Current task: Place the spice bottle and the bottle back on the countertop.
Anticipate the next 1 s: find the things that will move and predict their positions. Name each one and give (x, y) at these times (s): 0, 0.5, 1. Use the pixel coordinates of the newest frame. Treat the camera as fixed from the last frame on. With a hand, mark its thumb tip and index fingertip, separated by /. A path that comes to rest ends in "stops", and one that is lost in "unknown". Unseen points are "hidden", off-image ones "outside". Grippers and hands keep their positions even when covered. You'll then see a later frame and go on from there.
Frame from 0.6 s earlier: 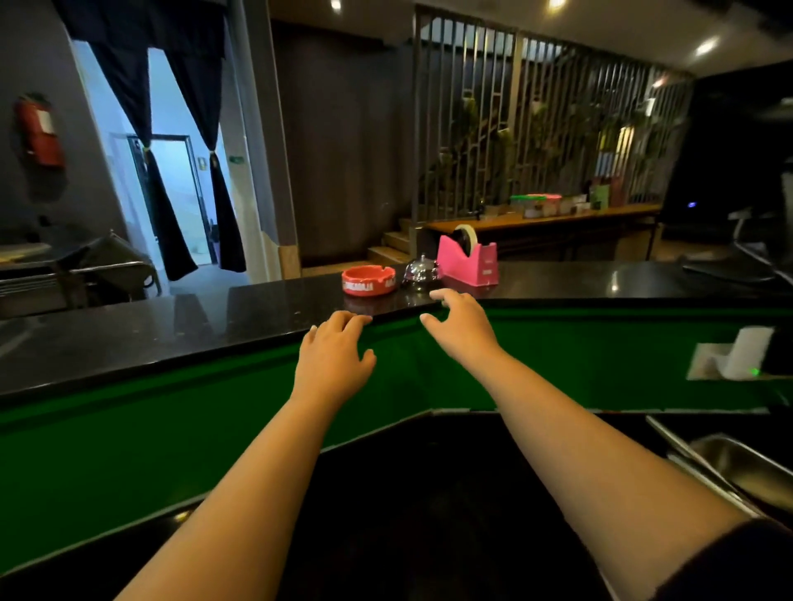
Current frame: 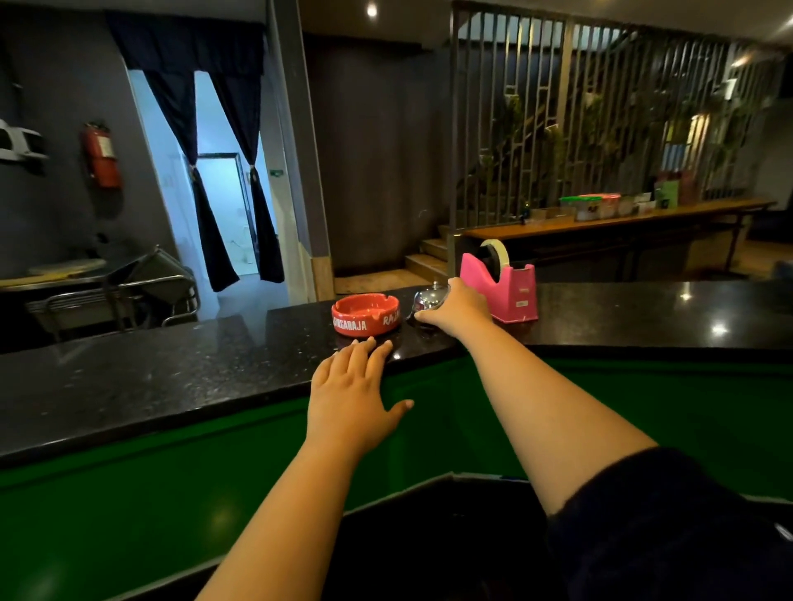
silver service bell: (431, 304) (473, 314) (622, 302)
left hand: (415, 392)/(387, 329) (418, 400)/(384, 336) (540, 350)/(522, 320)
right hand: (413, 313)/(451, 283) (449, 325)/(489, 306) (591, 310)/(634, 293)

